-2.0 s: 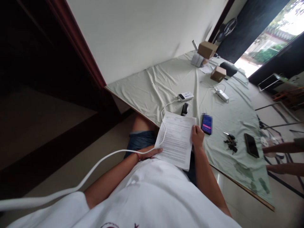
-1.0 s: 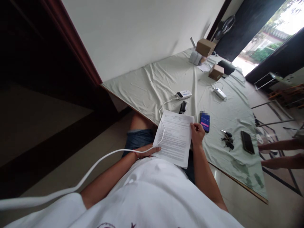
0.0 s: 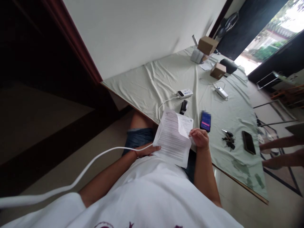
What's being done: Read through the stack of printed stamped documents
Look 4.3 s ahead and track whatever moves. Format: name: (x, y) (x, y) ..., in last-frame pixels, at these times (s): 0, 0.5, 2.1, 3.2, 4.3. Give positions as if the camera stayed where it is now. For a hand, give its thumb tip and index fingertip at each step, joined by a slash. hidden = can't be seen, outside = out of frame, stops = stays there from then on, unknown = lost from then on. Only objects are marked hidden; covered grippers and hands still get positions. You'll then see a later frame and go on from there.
right hand: (197, 130)/(192, 134) (190, 124)/(192, 126) (193, 132)/(190, 133) (190, 125)/(189, 128) (189, 136)/(186, 135)

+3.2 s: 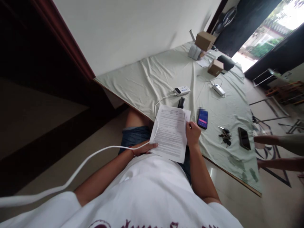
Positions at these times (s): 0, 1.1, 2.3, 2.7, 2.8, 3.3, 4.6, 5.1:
stack of printed documents: (170, 134) (171, 136) (170, 135) (170, 135) (171, 135) (172, 136) (180, 136) (179, 133)
right hand: (187, 122)/(186, 126) (186, 134)/(183, 133) (185, 132)/(182, 129) (191, 136)/(190, 130) (195, 134)/(195, 129) (191, 131)/(193, 129) (191, 119)/(191, 122) (190, 118)/(189, 121)

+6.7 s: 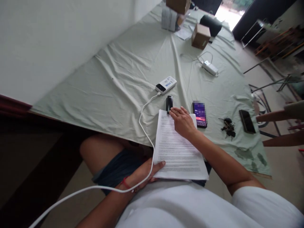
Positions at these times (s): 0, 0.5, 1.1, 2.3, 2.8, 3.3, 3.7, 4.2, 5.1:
stack of printed documents: (179, 145) (166, 146) (164, 147) hidden (167, 148) (169, 150) (166, 149) (155, 150) (157, 155)
right hand: (175, 118)/(167, 112) (196, 121)/(191, 118) (215, 131)/(211, 126) (214, 131)/(210, 126) (213, 131)/(209, 126) (213, 131)/(209, 127) (214, 130)/(210, 128) (176, 131)/(175, 130) (169, 155)/(166, 152)

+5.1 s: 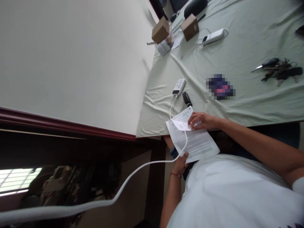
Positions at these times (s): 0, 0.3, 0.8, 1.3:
stack of printed documents: (191, 136) (191, 136) (162, 142) (169, 108)
left hand: (188, 151)/(188, 149) (189, 153)/(189, 152) (167, 150)/(168, 159) (172, 128)/(172, 128)
right hand: (192, 130)/(192, 130) (193, 114)/(193, 116) (194, 112)/(194, 115) (196, 106)/(196, 110)

